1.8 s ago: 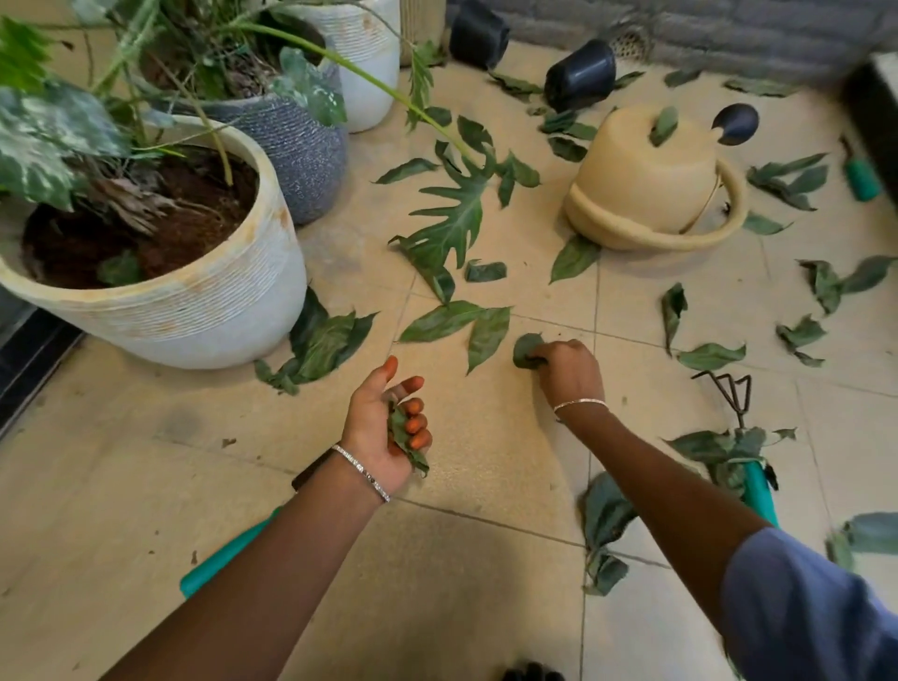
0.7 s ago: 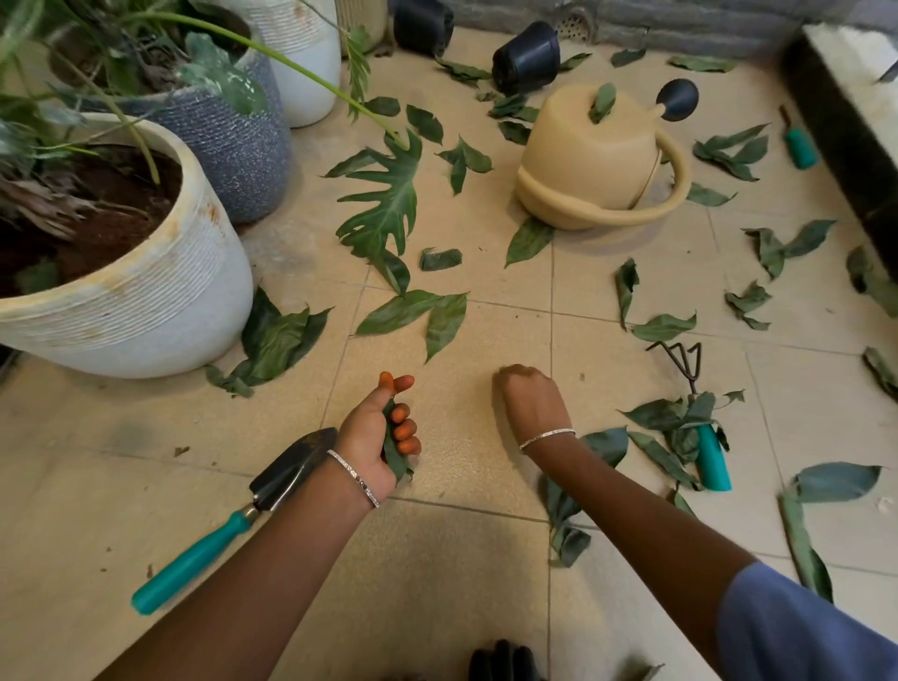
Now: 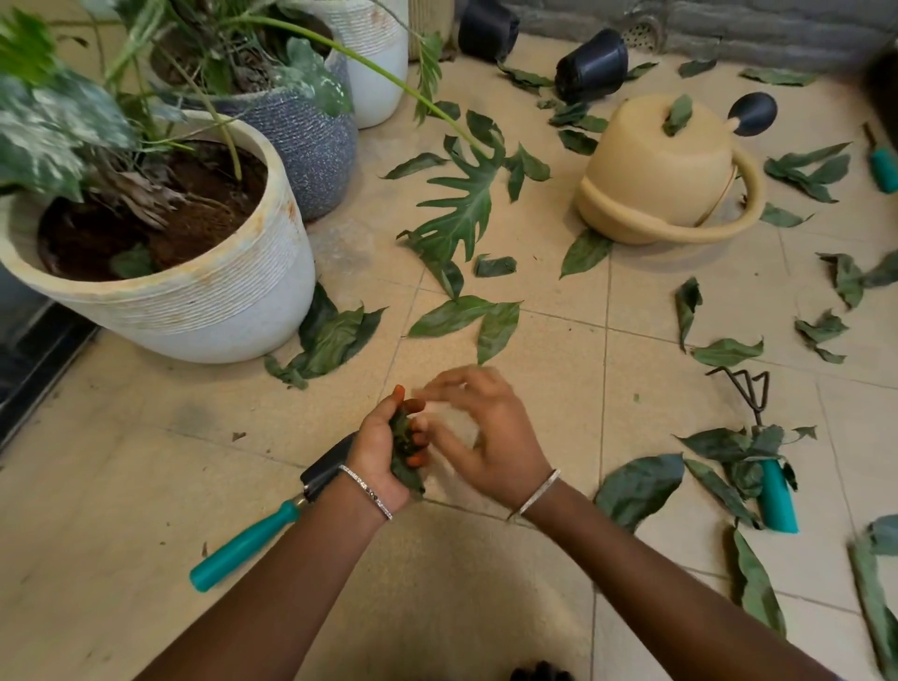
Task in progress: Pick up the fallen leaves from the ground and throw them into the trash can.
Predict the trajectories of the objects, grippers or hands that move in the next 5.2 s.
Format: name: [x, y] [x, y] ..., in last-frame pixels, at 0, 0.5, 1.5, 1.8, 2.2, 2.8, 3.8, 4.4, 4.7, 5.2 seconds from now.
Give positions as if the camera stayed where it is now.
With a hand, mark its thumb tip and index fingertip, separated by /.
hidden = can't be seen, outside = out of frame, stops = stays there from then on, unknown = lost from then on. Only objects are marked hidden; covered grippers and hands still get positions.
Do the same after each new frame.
bunch of green leaves: [404, 449] [380, 435] [258, 486] [274, 451] [271, 459] [259, 457] [223, 491] [224, 489] [209, 501] [210, 517]
broad green leaf: [334, 341] [334, 341] [334, 341] [326, 347] [339, 335] [261, 456] hidden hidden hidden hidden
left hand: [405, 388]/[425, 408] [369, 366]/[382, 403] [231, 430]/[236, 450] [242, 401]/[264, 407] [248, 384]/[273, 404] [235, 402]/[260, 420] [227, 410]/[219, 446] [229, 402]/[268, 423] [217, 458]/[227, 468] [206, 487]/[211, 479]
right hand: [427, 416]/[416, 396] [484, 363]/[483, 351] [301, 413]/[304, 420] [350, 343]/[319, 311] [352, 345]/[354, 335] [318, 386]/[316, 384] [350, 391]/[350, 392] [249, 499]/[257, 493] [322, 416]/[323, 377] [341, 389]/[337, 378]

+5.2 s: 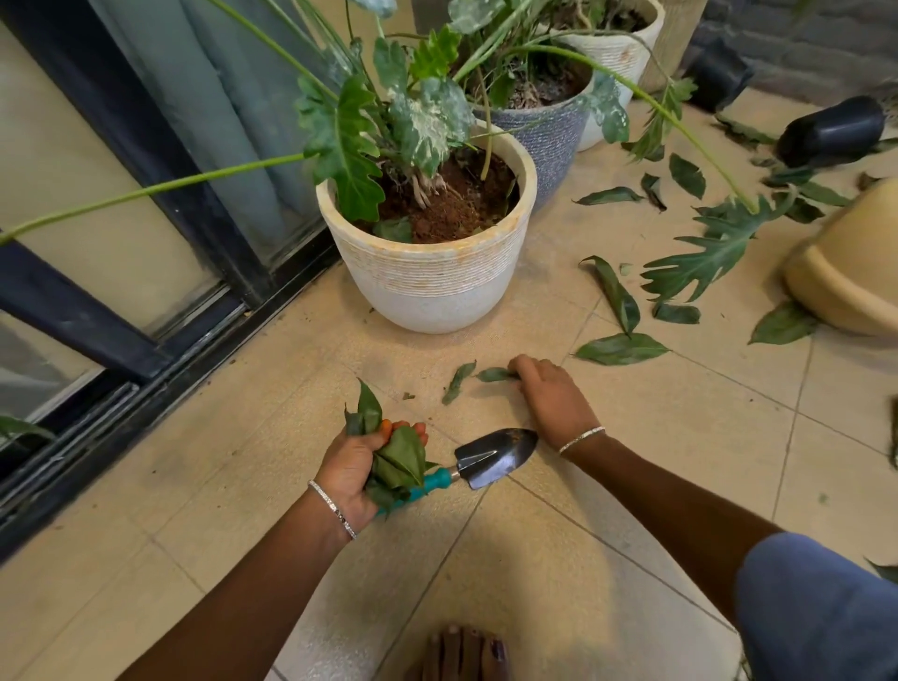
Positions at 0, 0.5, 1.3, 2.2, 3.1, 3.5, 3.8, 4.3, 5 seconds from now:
bunch of green leaves: [394, 458] [392, 459] [471, 433] [487, 399] [506, 405] [520, 403] [532, 408] [530, 423] [507, 429]
handful of green leaves: hidden hidden [642, 346] [641, 340] [708, 309] [688, 318] [662, 338] [717, 422] [649, 434]
left hand: [395, 432]/[403, 426] [389, 401]/[396, 416] [484, 378]/[471, 394] [498, 344]/[490, 357] [521, 351]/[514, 357] [540, 355]/[533, 360] [550, 363]/[542, 371] [550, 371]/[542, 381] [506, 345]/[505, 369]
right hand: [513, 385]/[511, 375] [453, 393]/[466, 373] [622, 347]/[648, 340] [651, 298]/[655, 298] [716, 314]/[732, 298] [662, 319]/[687, 308] [659, 342]/[673, 347] [713, 391]/[713, 390] [627, 398]/[643, 402]

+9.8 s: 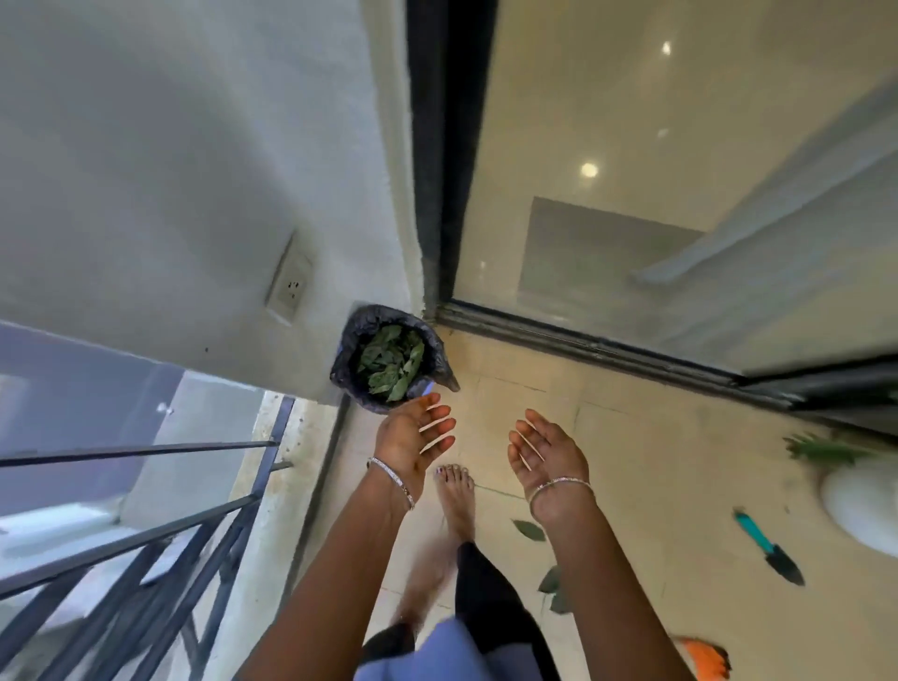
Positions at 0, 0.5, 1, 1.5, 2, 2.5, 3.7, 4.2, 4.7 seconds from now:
left hand: [427, 404]/[443, 401] [794, 595]/[852, 629] outside outside outside outside outside outside outside
right hand: [528, 422]/[520, 418] outside outside outside outside outside outside outside outside

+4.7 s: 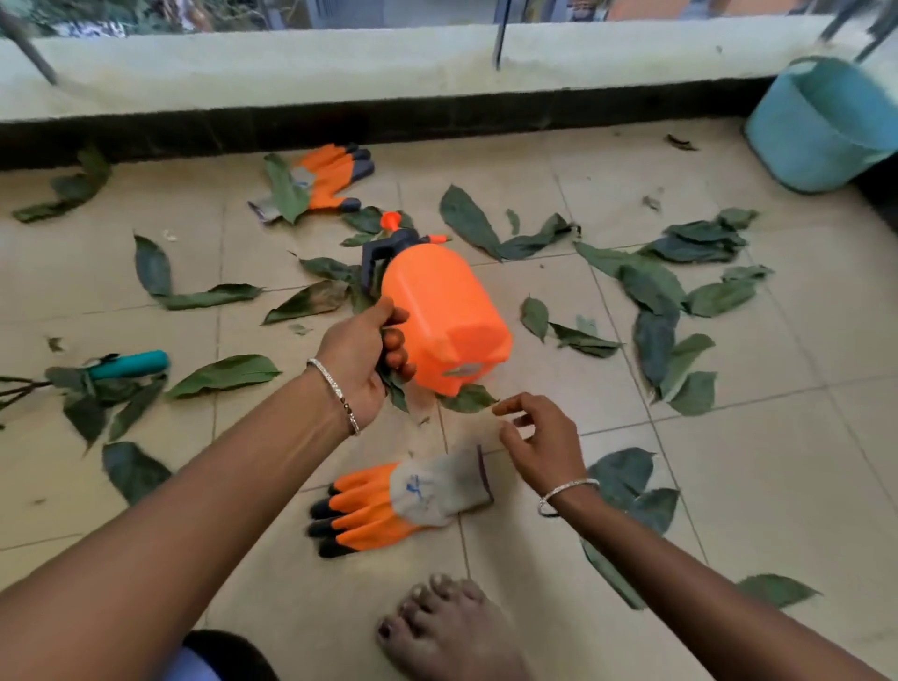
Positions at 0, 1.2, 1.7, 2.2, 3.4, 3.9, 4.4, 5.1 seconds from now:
bunch of long green leaves: [391, 379] [492, 397] [507, 405] [518, 409] [535, 425] [562, 414] [543, 409] [556, 414]
dark green leaf: [620, 475] [620, 475] [605, 486] [615, 439] hidden hidden hidden hidden
long green leaf: [612, 573] [612, 573] [612, 573] [612, 573] [612, 529] [576, 399] hidden hidden
left hand: [389, 299]/[404, 319] [513, 340]/[531, 357] [547, 330]/[557, 354] [573, 327]/[564, 368] [583, 341]/[580, 380] [622, 383]/[611, 392] [593, 376]/[594, 388] [592, 365]/[587, 393]
right hand: [503, 426]/[497, 415] [615, 444]/[611, 428] [612, 484]/[620, 474] [620, 437]/[635, 433] [597, 496]/[602, 492] [603, 368]/[595, 368] [624, 474]/[631, 460] [647, 430]/[637, 424]

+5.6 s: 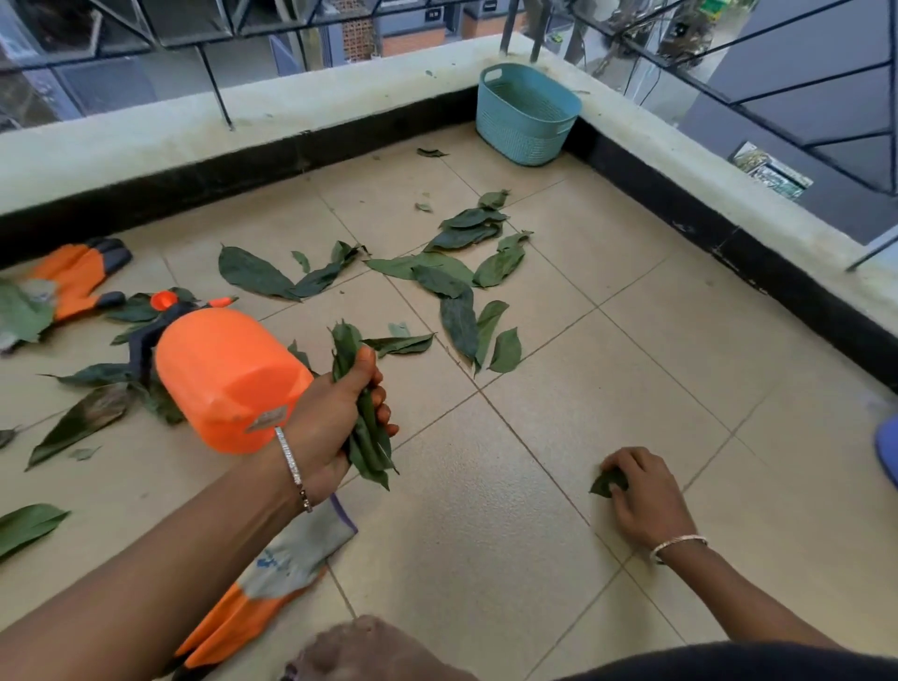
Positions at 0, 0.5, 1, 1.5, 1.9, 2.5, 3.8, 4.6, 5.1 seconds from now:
bunch of long green leaves: [362, 410] [309, 397] [281, 401] [272, 409] [275, 405] [251, 409] [240, 418] [387, 324] [491, 278]
handful of dark green leaves: [609, 482] [523, 367] [388, 346] [427, 320] [399, 324] [360, 319] hidden [483, 301] [599, 263]
left hand: [374, 345]/[380, 379] [321, 315]/[323, 355] [293, 320]/[295, 361] [276, 327]/[288, 369] [277, 321]/[291, 362] [249, 327]/[264, 365] [239, 337]/[252, 373] [377, 249]/[393, 293] [479, 211]/[499, 248]
right hand: [615, 498]/[607, 474] [526, 373]/[515, 377] [384, 379]/[393, 338] [431, 304]/[437, 316] [384, 333]/[407, 318] [357, 323]/[360, 315] [330, 362]/[333, 357] [461, 279]/[455, 278] [578, 238]/[583, 236]

